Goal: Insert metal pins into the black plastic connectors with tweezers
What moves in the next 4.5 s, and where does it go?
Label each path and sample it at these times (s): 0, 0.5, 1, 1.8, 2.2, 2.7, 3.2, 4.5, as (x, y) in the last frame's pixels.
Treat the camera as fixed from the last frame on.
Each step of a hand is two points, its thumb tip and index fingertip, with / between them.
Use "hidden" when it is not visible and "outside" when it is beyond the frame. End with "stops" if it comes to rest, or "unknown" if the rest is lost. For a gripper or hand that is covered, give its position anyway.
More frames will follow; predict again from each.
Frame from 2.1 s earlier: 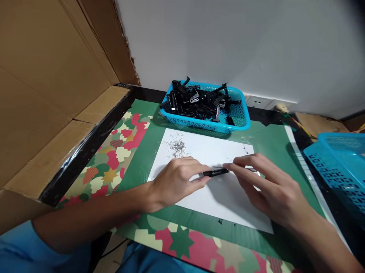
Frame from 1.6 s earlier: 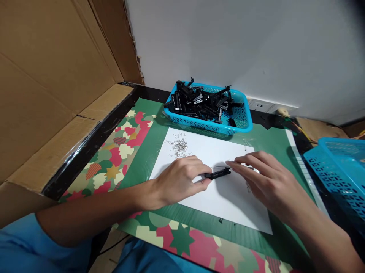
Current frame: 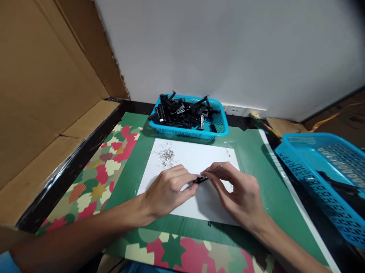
black plastic connector: (199, 180) (210, 172) (241, 160) (232, 253) (218, 220) (197, 166) (194, 166) (191, 161)
thin metal tweezers: (214, 170) (221, 177) (270, 171) (189, 158) (180, 157) (208, 143) hidden (210, 166)
left hand: (196, 183)/(199, 183) (197, 177)/(202, 171) (199, 176)/(201, 164) outside/(221, 244) (212, 235)/(213, 228) (188, 184)/(199, 185) (198, 177)/(200, 179) (195, 170)/(197, 173)
right hand: (212, 174)/(209, 174) (222, 173)/(216, 176) (263, 161)/(256, 165) (185, 160)/(183, 160) (176, 161)/(178, 162) (207, 150)/(209, 152) (198, 175)/(205, 181) (201, 164)/(203, 172)

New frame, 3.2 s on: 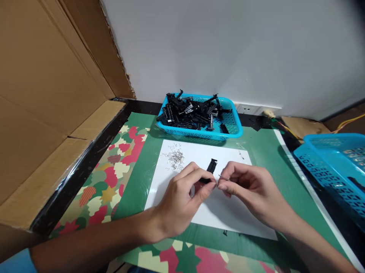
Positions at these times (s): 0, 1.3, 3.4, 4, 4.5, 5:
black plastic connector: (209, 171) (205, 166) (214, 180) stops
thin metal tweezers: hidden (227, 172) (227, 179) (240, 159) (230, 161) (231, 158)
left hand: (214, 183)/(216, 185) (211, 176)/(211, 179) (213, 188)/(213, 186) (214, 190)/(213, 187) (212, 191)/(212, 188) (209, 191)/(211, 189)
right hand: (216, 182)/(223, 189) (218, 170)/(219, 177) (224, 177)/(222, 185) (230, 159)/(225, 162) (222, 162)/(220, 167) (223, 159)/(219, 167)

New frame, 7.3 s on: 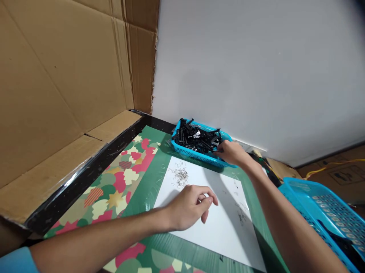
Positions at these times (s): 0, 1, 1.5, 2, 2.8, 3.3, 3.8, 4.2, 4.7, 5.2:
black plastic connector: hidden (217, 194) (214, 197) (213, 202) (215, 203) (218, 208) (214, 208) (213, 206) (215, 220) (218, 226)
thin metal tweezers: hidden (224, 186) (225, 189) (226, 191) (238, 208) (242, 213) (252, 214) (249, 228) (232, 220) (231, 229)
left hand: (214, 199)/(218, 206) (221, 195)/(214, 194) (217, 192)/(214, 197) (215, 197)/(211, 199) (220, 196)/(216, 207) (224, 200)/(216, 210) (217, 189)/(209, 195) (214, 183)/(208, 189) (212, 187)/(208, 195) unknown
right hand: (217, 153)/(220, 155) (227, 189)/(223, 189) (228, 192)/(222, 191) (229, 193)/(223, 192) (225, 196)/(216, 194) (220, 204)/(216, 202) (227, 208)/(227, 210) (227, 209)/(222, 211) (226, 204)/(218, 205) (221, 208)/(218, 214)

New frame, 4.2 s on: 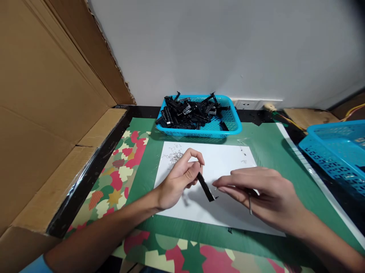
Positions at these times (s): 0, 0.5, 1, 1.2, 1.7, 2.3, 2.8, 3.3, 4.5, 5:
black plastic connector: (205, 187) (210, 200) (216, 204) (218, 208) (218, 208) (206, 176) (219, 168) (216, 170) (207, 176) (204, 176)
thin metal tweezers: (250, 203) (230, 196) (230, 205) (233, 197) (235, 197) (222, 193) (227, 179) (238, 153) (221, 164) (221, 168)
right hand: (222, 186)/(216, 190) (221, 180)/(213, 183) (218, 185)/(216, 191) (213, 188)/(215, 193) (211, 187)/(206, 187) (218, 181)/(214, 183) (228, 170)/(222, 169) (242, 161)/(224, 156) (215, 168)/(211, 174) (215, 172)/(209, 176)

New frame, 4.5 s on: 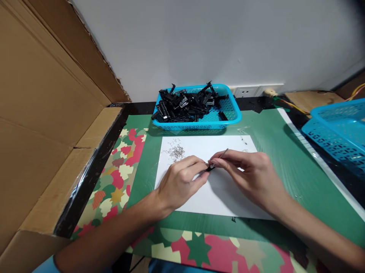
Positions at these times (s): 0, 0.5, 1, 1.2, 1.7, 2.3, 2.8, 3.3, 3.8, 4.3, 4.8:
black plastic connector: (208, 168) (205, 169) (213, 158) (198, 150) (161, 132) (176, 135) (173, 137) (188, 143) (189, 143) (208, 152) (216, 161)
thin metal tweezers: (221, 155) (222, 160) (206, 160) (201, 160) (189, 160) (195, 149) (195, 155) (207, 152) (225, 150) (244, 149) (239, 152)
left hand: (206, 172)/(211, 170) (204, 172)/(212, 166) (205, 166)/(205, 159) (199, 157)/(192, 155) (168, 139)/(165, 141) (181, 148)/(187, 151) (180, 146)/(185, 150) (197, 154)/(198, 162) (198, 155)/(199, 164) (207, 163)/(210, 165) (219, 170)/(212, 171)
right hand: (215, 160)/(212, 166) (216, 164)/(210, 168) (270, 123)/(255, 125) (256, 135)/(251, 140) (189, 164)/(188, 163) (191, 158)/(196, 162) (188, 157)/(189, 154) (199, 155)/(202, 146) (198, 156)/(200, 158) (228, 146)/(229, 153) (229, 151)/(230, 159)

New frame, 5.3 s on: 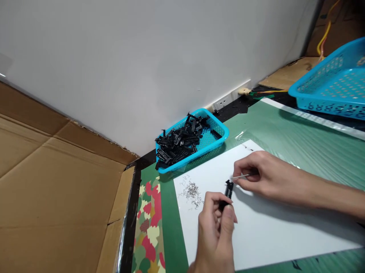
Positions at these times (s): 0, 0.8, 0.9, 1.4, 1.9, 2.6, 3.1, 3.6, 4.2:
black plastic connector: (227, 194) (226, 197) (224, 199) (222, 201) (221, 203) (221, 201) (222, 203) (222, 201) (223, 200)
thin metal tweezers: (241, 177) (240, 178) (238, 178) (237, 177) (238, 181) (237, 182) (236, 154) (231, 168) (231, 172)
left hand: (231, 203)/(230, 204) (229, 204)/(234, 212) (231, 206)/(234, 212) (225, 205)/(233, 217) (229, 212)/(234, 217) (229, 211)/(232, 215) (229, 212)/(233, 213) (228, 210)/(232, 214) (226, 207)/(230, 211)
right hand: (234, 182)/(243, 189) (234, 183)/(241, 191) (234, 184)/(241, 190) (233, 185)/(242, 188) (236, 185)/(241, 188) (239, 185)/(241, 190) (231, 162)/(234, 163) (224, 174)/(232, 179) (226, 177)/(230, 181)

